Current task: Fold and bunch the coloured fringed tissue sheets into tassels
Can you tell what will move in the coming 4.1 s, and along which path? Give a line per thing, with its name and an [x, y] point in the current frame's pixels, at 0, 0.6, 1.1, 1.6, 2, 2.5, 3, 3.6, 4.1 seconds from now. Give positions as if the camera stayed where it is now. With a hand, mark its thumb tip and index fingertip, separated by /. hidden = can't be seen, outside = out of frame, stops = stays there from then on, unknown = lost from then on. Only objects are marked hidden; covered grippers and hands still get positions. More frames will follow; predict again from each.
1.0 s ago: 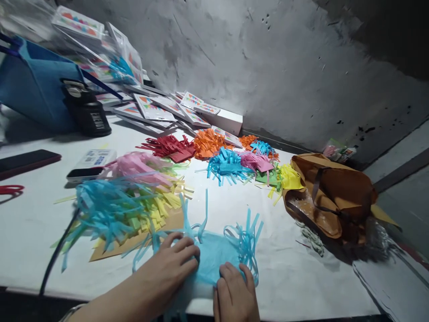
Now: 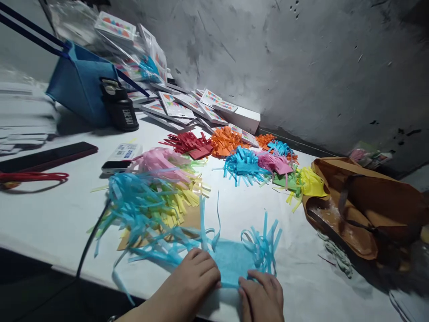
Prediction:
light blue fringed tissue sheet: [230, 263] [231, 254] [230, 265] [226, 269] [224, 266] [222, 269] [224, 277] [222, 275] [220, 280]
left hand: [220, 273]/[217, 286] [216, 238]/[220, 244] [223, 269]/[222, 278] [213, 267]/[215, 278] [210, 250]/[209, 258] [214, 263]/[218, 261] [210, 262]/[212, 274] [216, 266]/[217, 275] [211, 267]/[213, 282]
right hand: [245, 288]/[237, 287] [244, 270]/[236, 257] [243, 283]/[233, 279] [243, 281]/[235, 285] [245, 263]/[241, 269] [229, 273]/[223, 275] [244, 289]/[236, 288] [231, 281]/[225, 280] [232, 283]/[225, 288]

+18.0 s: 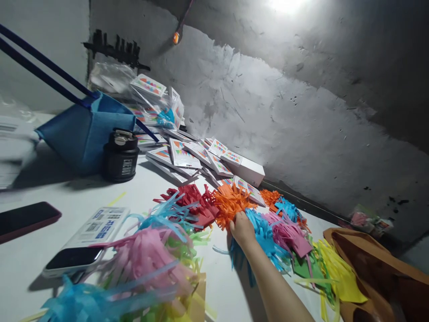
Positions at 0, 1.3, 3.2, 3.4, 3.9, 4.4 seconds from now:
orange fringed tissue sheet: [231, 203] [234, 212] [320, 315] outside outside hidden
right hand: [230, 221]/[234, 220] [249, 205]/[249, 204] [341, 313]/[343, 265] outside/[346, 311] unknown

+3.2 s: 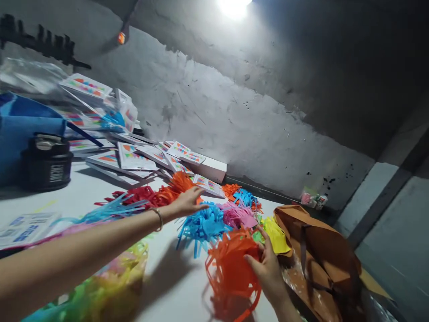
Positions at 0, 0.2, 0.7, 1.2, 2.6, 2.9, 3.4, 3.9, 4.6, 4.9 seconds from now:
orange fringed tissue sheet: [233, 261] [230, 280] outside outside outside outside outside outside outside outside
left hand: [212, 198]/[211, 190] [230, 292]/[250, 240] outside/[216, 308] [222, 288]/outside outside [241, 313]/[218, 312] [235, 298]/[225, 305] [225, 296]/[230, 318] outside outside
right hand: [245, 255]/[257, 226] [241, 284]/[236, 247] outside outside outside outside [260, 305]/[250, 307] outside outside outside

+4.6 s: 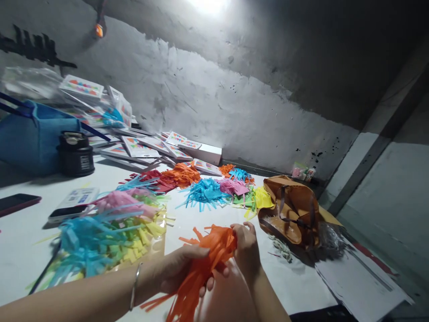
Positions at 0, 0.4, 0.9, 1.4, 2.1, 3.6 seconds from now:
orange fringed tissue sheet: [216, 248] [247, 228] [200, 265] [208, 269] [206, 264] [208, 269]
left hand: [213, 250]/[223, 264] [212, 244]/[213, 241] [178, 280]/[188, 259] [193, 289]/[200, 292] [194, 284]/[200, 291] unknown
right hand: [243, 233]/[232, 230] [272, 235]/[260, 230] [215, 284]/[206, 274] unknown

